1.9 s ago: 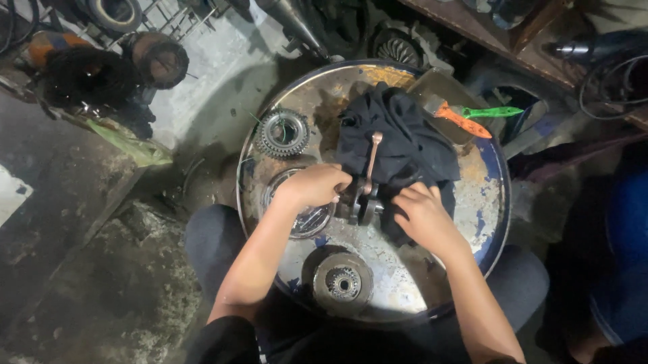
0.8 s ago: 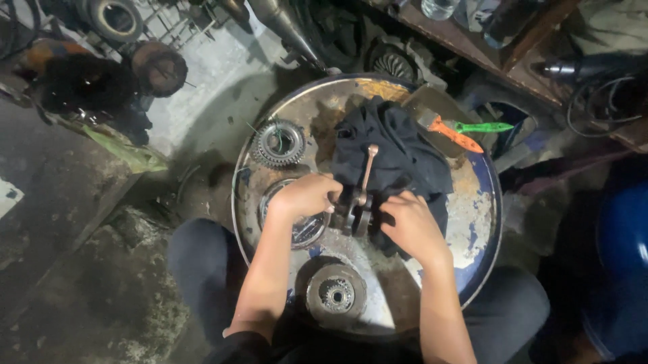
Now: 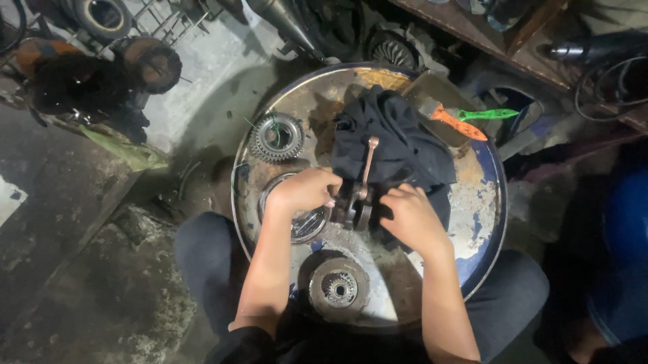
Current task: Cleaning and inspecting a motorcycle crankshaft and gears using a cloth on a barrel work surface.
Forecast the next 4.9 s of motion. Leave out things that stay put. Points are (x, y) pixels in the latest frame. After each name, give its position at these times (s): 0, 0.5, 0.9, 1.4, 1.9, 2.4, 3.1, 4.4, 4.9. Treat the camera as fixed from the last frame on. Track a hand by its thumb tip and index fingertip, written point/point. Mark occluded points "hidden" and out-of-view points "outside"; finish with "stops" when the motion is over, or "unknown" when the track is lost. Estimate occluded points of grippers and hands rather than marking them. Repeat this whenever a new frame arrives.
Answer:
right hand: (383, 221)/(381, 205) (382, 216)/(382, 202) (383, 219)/(381, 203) (386, 213)/(385, 205) (384, 219)/(384, 205) (385, 215)/(386, 204) (387, 215)/(385, 204) (384, 224)/(385, 210) (389, 224)/(391, 215)

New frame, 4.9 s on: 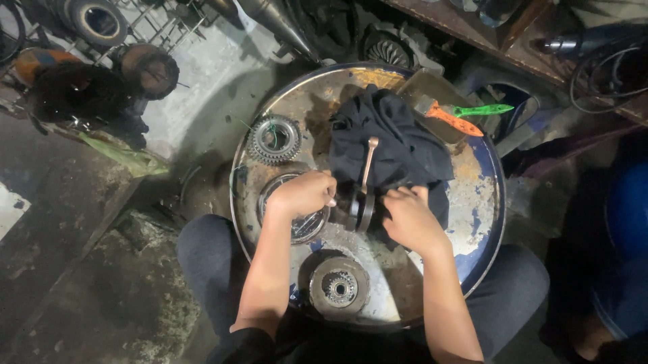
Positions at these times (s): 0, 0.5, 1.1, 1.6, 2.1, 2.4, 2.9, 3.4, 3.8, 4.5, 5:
dark grey cloth: (391, 155) (390, 153) (389, 154) (389, 155) (390, 154) (389, 153) (389, 153) (387, 155) (387, 154) (386, 167) (388, 167)
right hand: (386, 222)/(388, 214) (383, 218)/(385, 201) (383, 222)/(390, 213) (380, 220)/(384, 211) (383, 221)/(384, 204) (391, 214)/(386, 205) (371, 215)/(363, 195) (356, 225)/(367, 197) (360, 207)/(357, 192) (376, 188)/(366, 168) (388, 199)/(370, 175)

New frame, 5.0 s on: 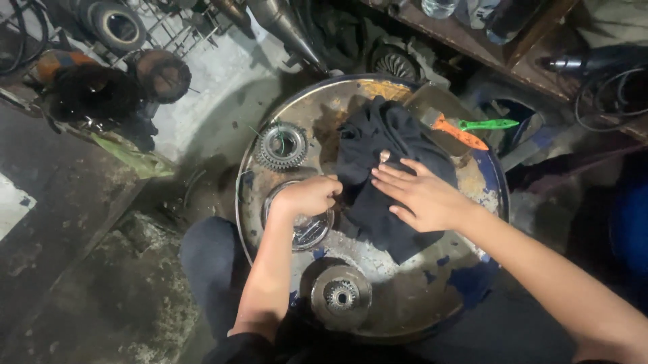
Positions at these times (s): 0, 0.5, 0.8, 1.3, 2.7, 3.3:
right hand: (392, 209)/(374, 185) (408, 207)/(375, 189) (407, 209)/(372, 188) (406, 205)/(375, 192) (402, 199)/(375, 183) (400, 195)/(377, 184)

